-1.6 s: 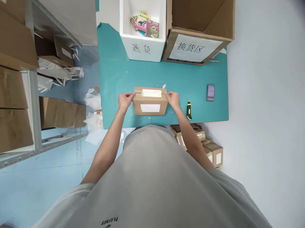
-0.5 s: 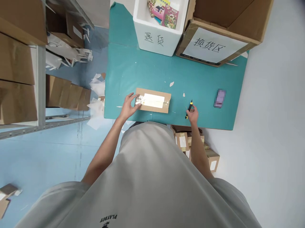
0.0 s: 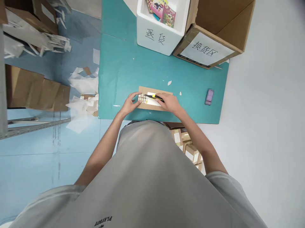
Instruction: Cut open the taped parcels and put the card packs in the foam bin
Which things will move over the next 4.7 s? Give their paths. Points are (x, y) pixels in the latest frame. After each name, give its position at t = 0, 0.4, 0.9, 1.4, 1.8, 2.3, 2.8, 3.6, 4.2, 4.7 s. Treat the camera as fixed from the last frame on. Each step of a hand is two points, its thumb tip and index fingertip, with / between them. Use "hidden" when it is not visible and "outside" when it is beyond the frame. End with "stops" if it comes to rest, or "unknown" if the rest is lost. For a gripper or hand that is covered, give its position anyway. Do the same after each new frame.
small taped cardboard parcel: (155, 99) (155, 99) (155, 99) (154, 99) (153, 100) (148, 97) (160, 101) stops
black and yellow utility knife: (156, 97) (148, 97) (149, 97) (179, 101) (182, 103) (175, 104) (179, 100) (156, 109) (154, 116) (166, 116)
left hand: (142, 102)/(141, 94) (142, 102)/(142, 94) (141, 102)/(141, 94) (143, 100)/(141, 93) (143, 98)/(139, 92) (133, 95)/(128, 89) (148, 98)/(149, 91) (153, 97)/(154, 91) (153, 97)/(154, 89) (153, 96)/(152, 90)
right hand: (157, 99)/(155, 95) (149, 99)/(150, 96) (152, 99)/(152, 97) (181, 103)/(178, 103) (180, 105)/(178, 103) (173, 99)/(168, 100) (177, 100)/(174, 96) (156, 111)/(159, 103) (156, 120)/(158, 112) (167, 118)/(168, 112)

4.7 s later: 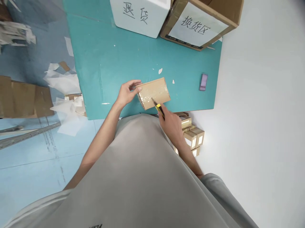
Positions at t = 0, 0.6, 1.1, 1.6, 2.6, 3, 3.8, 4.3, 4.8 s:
black and yellow utility knife: (160, 110) (173, 98) (172, 96) (174, 105) (176, 96) (155, 100) (155, 98) (150, 98) (147, 98)
left hand: (143, 89)/(142, 82) (169, 96)/(169, 92) (169, 95)/(169, 91) (169, 96)/(169, 91) (145, 104)/(140, 92) stops
right hand: (161, 111)/(161, 104) (174, 100)/(173, 94) (174, 99)/(173, 92) (175, 108)/(176, 102) (175, 97)/(171, 95) (158, 102)/(153, 96) (161, 99)/(155, 96) (155, 99)/(149, 96) (154, 100)/(148, 97)

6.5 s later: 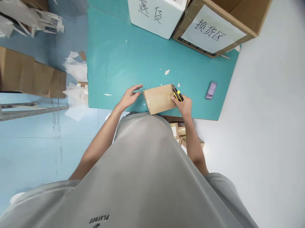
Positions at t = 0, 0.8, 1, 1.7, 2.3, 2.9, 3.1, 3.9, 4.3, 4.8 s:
black and yellow utility knife: (180, 96) (143, 107) (142, 111) (143, 116) (180, 107) (189, 109) (192, 110) (194, 107) (194, 107) (197, 111)
left hand: (142, 94)/(145, 87) (149, 94)/(151, 89) (148, 94)/(150, 89) (148, 94)/(151, 89) (147, 101)/(146, 87) (154, 102)/(153, 85) (154, 100)/(153, 84) (173, 107)/(178, 101) stops
right hand: (172, 96)/(175, 99) (151, 113)/(155, 105) (153, 116)/(155, 109) (153, 117)/(154, 111) (177, 107)/(179, 101) (180, 108)/(180, 104) (180, 110)/(179, 105) (179, 108)/(180, 102) (179, 112)/(181, 106) (179, 116)/(181, 112)

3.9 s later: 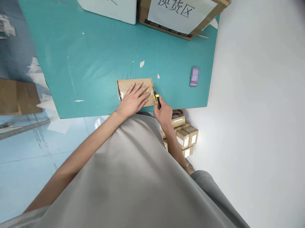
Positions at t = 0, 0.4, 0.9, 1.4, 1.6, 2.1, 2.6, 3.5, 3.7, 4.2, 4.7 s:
small taped cardboard parcel: (136, 93) (136, 94) (138, 94) (138, 93) (130, 93) (108, 95) (124, 95) (126, 96) (126, 96) (124, 90) (124, 89)
black and yellow utility knife: (158, 100) (156, 102) (157, 107) (158, 112) (169, 99) (159, 90) (157, 95) stops
left hand: (149, 102)/(154, 94) (147, 101)/(153, 93) (148, 100)/(154, 94) (149, 100)/(153, 93) (138, 100)/(142, 93) (86, 103)/(84, 97) unknown
right hand: (157, 102)/(159, 95) (156, 106)/(159, 99) (157, 111)/(160, 106) (159, 116)/(161, 110) (167, 102)/(171, 97) (152, 95)/(154, 92) (143, 96)/(144, 100) (142, 98)/(145, 102) (144, 96)/(146, 102) (135, 90)/(144, 74) (145, 85)/(144, 71)

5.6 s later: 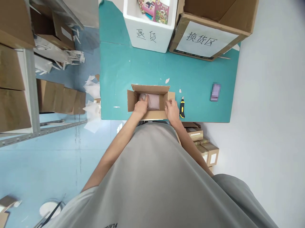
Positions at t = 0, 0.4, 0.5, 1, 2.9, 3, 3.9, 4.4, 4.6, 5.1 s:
pink card pack with tree picture: hidden hidden hidden hidden (150, 105) (151, 103) (160, 76) outside (130, 23) outside
left hand: (145, 107)/(147, 96) (150, 106)/(151, 105) (148, 104)/(149, 105) (150, 102)/(152, 101) (143, 102)/(144, 96) (142, 102)/(142, 96) (160, 61)/(157, 62) outside (128, 20)/(134, 14) (75, 14)/(74, 5)
right hand: (167, 107)/(165, 102) (166, 107)/(163, 102) (164, 107)/(162, 101) (154, 106)/(152, 96) (154, 102)/(151, 100) unknown

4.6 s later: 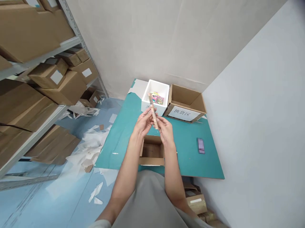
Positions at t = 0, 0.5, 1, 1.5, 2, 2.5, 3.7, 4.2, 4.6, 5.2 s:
pink card pack with tree picture: (153, 111) (151, 108) (151, 111) (154, 108) (159, 113) (171, 113) (157, 118) (157, 136) (156, 125) (155, 97)
left hand: (154, 112)/(154, 108) (142, 112)/(139, 108) (133, 115)/(137, 114) (147, 126)/(147, 120) (145, 114)/(146, 112) (170, 125)/(171, 120) (160, 115)/(161, 115) (155, 133)/(154, 129) (155, 123)/(153, 119) (153, 153)/(153, 150)
right hand: (157, 119)/(156, 117) (142, 122)/(146, 113) (148, 118)/(148, 113) (141, 118)/(147, 112) (160, 116)/(164, 110) (175, 117)/(169, 118) (163, 122)/(161, 115) (165, 133)/(162, 130) (161, 127)/(160, 122) (168, 145)/(171, 142)

